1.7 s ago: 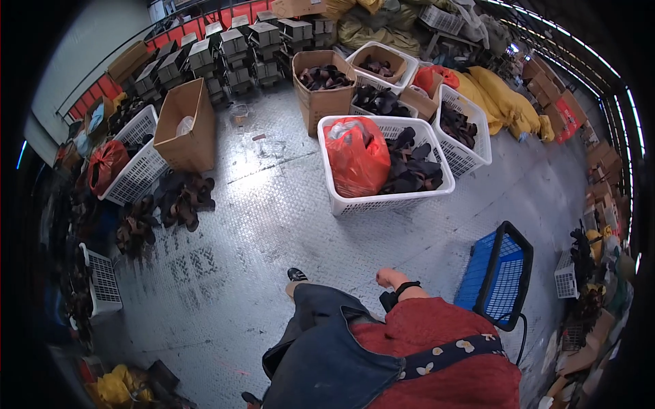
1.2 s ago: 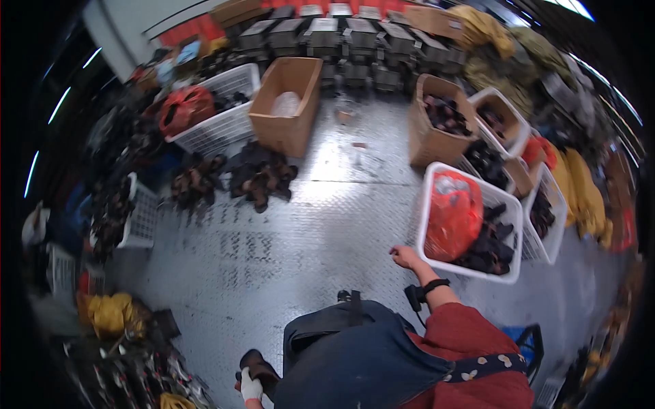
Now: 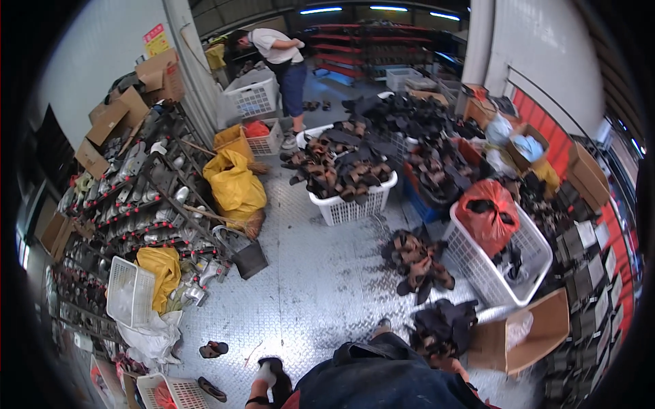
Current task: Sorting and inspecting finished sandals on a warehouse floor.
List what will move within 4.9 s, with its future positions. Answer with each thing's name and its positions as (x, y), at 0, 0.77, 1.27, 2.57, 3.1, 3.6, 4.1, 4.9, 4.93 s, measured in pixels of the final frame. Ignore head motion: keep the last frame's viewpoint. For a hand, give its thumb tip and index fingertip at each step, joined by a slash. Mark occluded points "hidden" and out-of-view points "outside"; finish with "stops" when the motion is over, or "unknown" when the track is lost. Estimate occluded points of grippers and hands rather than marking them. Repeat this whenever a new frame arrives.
brown cross-strap sandal with black sole: (275, 378) (283, 304) (231, 164) (264, 113) (263, 131) (267, 125) (255, 132) (275, 129) (273, 129)
left hand: (272, 374)/(267, 364) (274, 298)/(269, 292) (223, 175)/(215, 166) (252, 117)/(247, 112) (246, 132)/(255, 135) (251, 140)/(255, 136) (254, 145)/(258, 145) (261, 150)/(271, 152) (257, 151)/(266, 154)
right hand: (436, 363)/(437, 363) (440, 284)/(442, 281) (385, 218)/(386, 217) (275, 112)/(276, 116) (264, 123)/(266, 132) (269, 124)/(267, 122) (258, 121)/(261, 129) (288, 109)/(288, 107) (287, 109)/(286, 107)

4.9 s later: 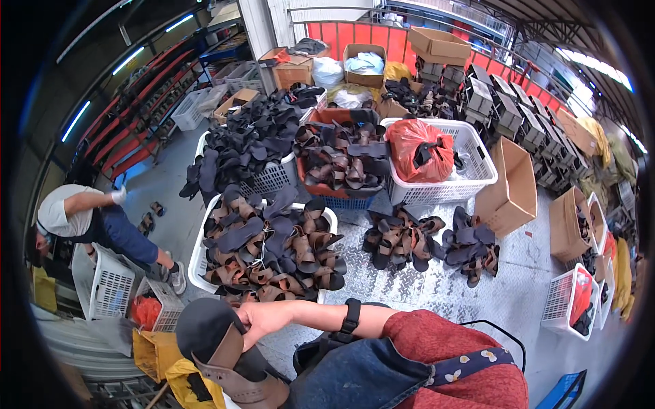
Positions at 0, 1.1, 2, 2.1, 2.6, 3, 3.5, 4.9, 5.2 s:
brown cross-strap sandal with black sole: (229, 360) (293, 400) (256, 401) (249, 399) (229, 367) (244, 345) (265, 377) (129, 320) (141, 316)
left hand: (235, 382)/(242, 369) (296, 402)/(296, 402) (268, 408)/(263, 406) (259, 404)/(256, 401) (232, 378)/(235, 376) (245, 360)/(245, 356) (275, 389)/(271, 385) (137, 327)/(136, 324) (144, 325)/(144, 324)
right hand: (239, 346)/(226, 340) (351, 244)/(348, 247) (338, 289)/(336, 286) (360, 298)/(357, 292) (398, 330)/(397, 330) (414, 308)/(412, 308) (412, 292)/(411, 293) (132, 316)/(132, 315) (144, 295)/(146, 296)

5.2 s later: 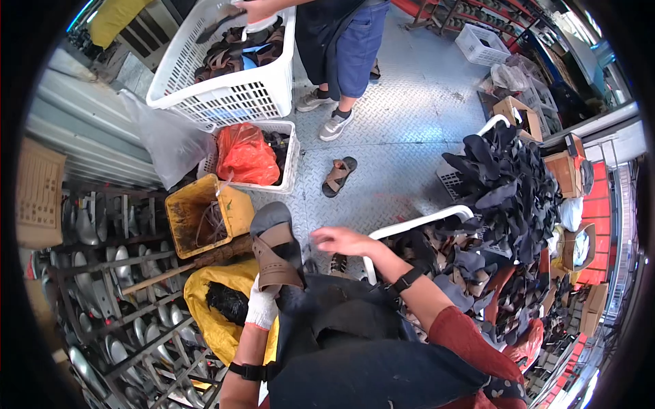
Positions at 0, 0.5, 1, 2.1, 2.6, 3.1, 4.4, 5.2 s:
brown cross-strap sandal with black sole: (277, 256) (282, 218) (276, 209) (253, 112) (236, 230) (270, 250) (259, 216) (252, 217)
brown cross-strap sandal with black sole: (339, 176) (339, 176) (329, 194) (303, 112) (372, 144) (379, 135) (376, 138) (361, 169)
left hand: (276, 283)/(273, 271) (271, 231)/(273, 225) (272, 219)/(271, 215) (246, 139)/(243, 122) (224, 242)/(224, 234) (265, 268)/(261, 263) (253, 231)/(250, 226) (243, 238)/(238, 227)
right hand: (321, 247)/(314, 237) (355, 191)/(353, 182) (347, 183)/(345, 188) (310, 90)/(301, 93) (375, 122)/(372, 126) (386, 109)/(388, 113) (377, 106)/(378, 108) (378, 122)/(382, 123)

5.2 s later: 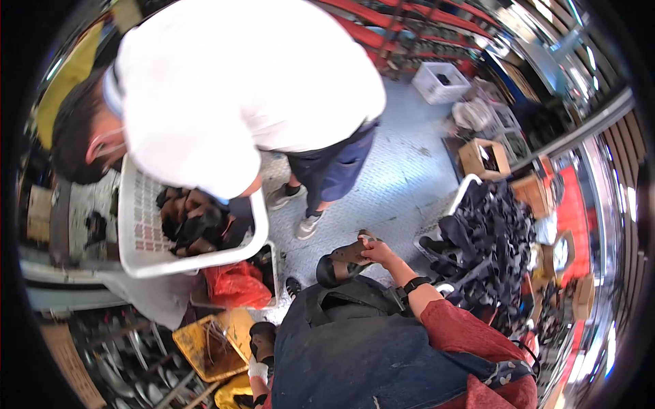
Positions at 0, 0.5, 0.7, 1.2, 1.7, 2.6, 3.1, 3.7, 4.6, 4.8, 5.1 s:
brown cross-strap sandal with black sole: (263, 344) (295, 296) (308, 276) (315, 253) (358, 264) (389, 186) (401, 154) (356, 124) (264, 113) (265, 123) (266, 123)
brown cross-strap sandal with black sole: (346, 262) (399, 245) (407, 240) (407, 194) stops
left hand: (263, 365)/(254, 353) (283, 305)/(281, 296) (297, 288)/(295, 277) (313, 265)/(308, 263) (366, 270)/(358, 271) (388, 215)/(384, 217) (413, 150)/(409, 156) (362, 116)/(361, 121) (289, 97)/(292, 106) (298, 124)/(301, 132) (300, 137)/(297, 142)
right hand: (363, 253)/(367, 254) (432, 232)/(436, 233) (437, 220)/(440, 220) (460, 181)/(460, 178) (454, 192)/(452, 193) (417, 103)/(416, 105) (369, 56)/(367, 58) (324, 39)/(322, 42) (266, 101)/(261, 108) (269, 117)/(261, 123) (277, 135)/(272, 139)

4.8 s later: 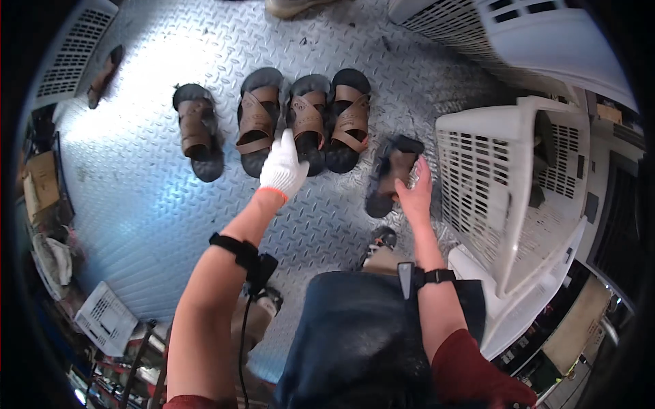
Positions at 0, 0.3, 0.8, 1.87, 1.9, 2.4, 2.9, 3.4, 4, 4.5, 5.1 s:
brown cross-strap sandal with black sole: (308, 123) (310, 121) (184, 176) (157, 199) (159, 197) (171, 198) (164, 201) (172, 218) (172, 218) (172, 218) (193, 226)
brown heel-strap sandal with blue underside: (348, 121) (348, 121) (348, 121) (348, 121) (348, 121) (348, 121) (348, 121) (261, 149) (198, 196) (118, 76) (144, 75)
left hand: (303, 164)/(291, 137) (294, 126)/(300, 103) (149, 211)/(147, 163) (143, 220)/(136, 196) (145, 218)/(137, 194) (157, 215)/(152, 195) (159, 218)/(150, 201) (182, 209)/(175, 184) (169, 197)/(170, 187) (175, 202)/(163, 189) (205, 226)/(192, 204)
right hand: (394, 180)/(413, 159) (362, 112)/(375, 98) (221, 127)/(214, 90) (273, 136)/(275, 112) (304, 132)/(304, 107) (382, 162)/(407, 141) (369, 150)/(394, 127) (299, 158)/(289, 131) (209, 212)/(184, 195) (146, 57)/(130, 31) (159, 58)/(153, 38)

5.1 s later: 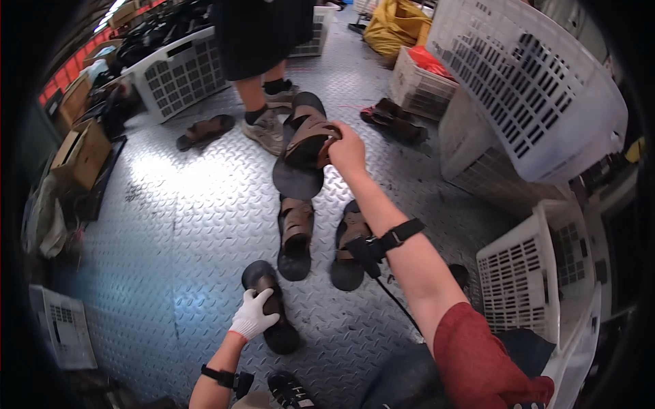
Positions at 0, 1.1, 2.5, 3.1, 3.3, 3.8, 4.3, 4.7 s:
brown cross-strap sandal with black sole: (270, 307) (299, 318) hidden (291, 320) stops
brown heel-strap sandal with blue underside: (304, 145) (208, 172) stops
brown sandal with heel strap: (351, 243) (364, 244) (273, 282) (250, 281) (253, 277) (249, 263) (242, 249) (234, 250)
brown sandal with heel strap: (295, 233) (295, 233) (295, 233) (310, 230) (312, 234) (299, 241) (275, 239) (264, 240)
left hand: (279, 315)/(272, 289) (300, 334)/(297, 306) (252, 271)/(259, 261) (231, 268)/(239, 266) (238, 264)/(245, 261) (228, 250)/(237, 245) (246, 256)/(230, 240) (259, 250)/(255, 239)
right hand: (338, 139)/(337, 122) (374, 255)/(379, 229) (291, 258)/(288, 264) (324, 237)/(325, 221) (336, 247)/(333, 222) (335, 261)/(327, 229) (291, 261)/(294, 240) (309, 275)/(308, 262)

